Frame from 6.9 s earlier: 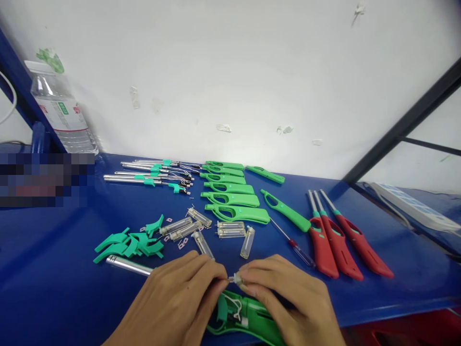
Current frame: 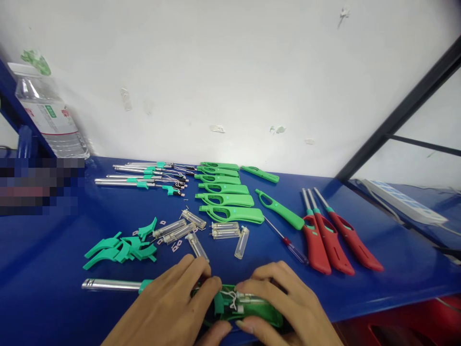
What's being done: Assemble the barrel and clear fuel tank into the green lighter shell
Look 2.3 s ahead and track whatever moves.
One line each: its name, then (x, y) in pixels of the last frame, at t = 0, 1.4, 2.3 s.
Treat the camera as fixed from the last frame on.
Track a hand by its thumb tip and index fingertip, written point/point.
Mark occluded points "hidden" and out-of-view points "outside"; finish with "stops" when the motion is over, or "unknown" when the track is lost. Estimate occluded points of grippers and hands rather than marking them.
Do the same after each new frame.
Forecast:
green lighter shell with metal barrel: (234, 305) (224, 303) hidden
green lighter shell cover half: (282, 210) (277, 208) (228, 309)
left hand: (217, 305)/(219, 289) (156, 273)/(179, 276) (171, 281)/(195, 277)
right hand: (239, 318)/(234, 298) (286, 214)/(281, 208) (238, 331)/(239, 301)

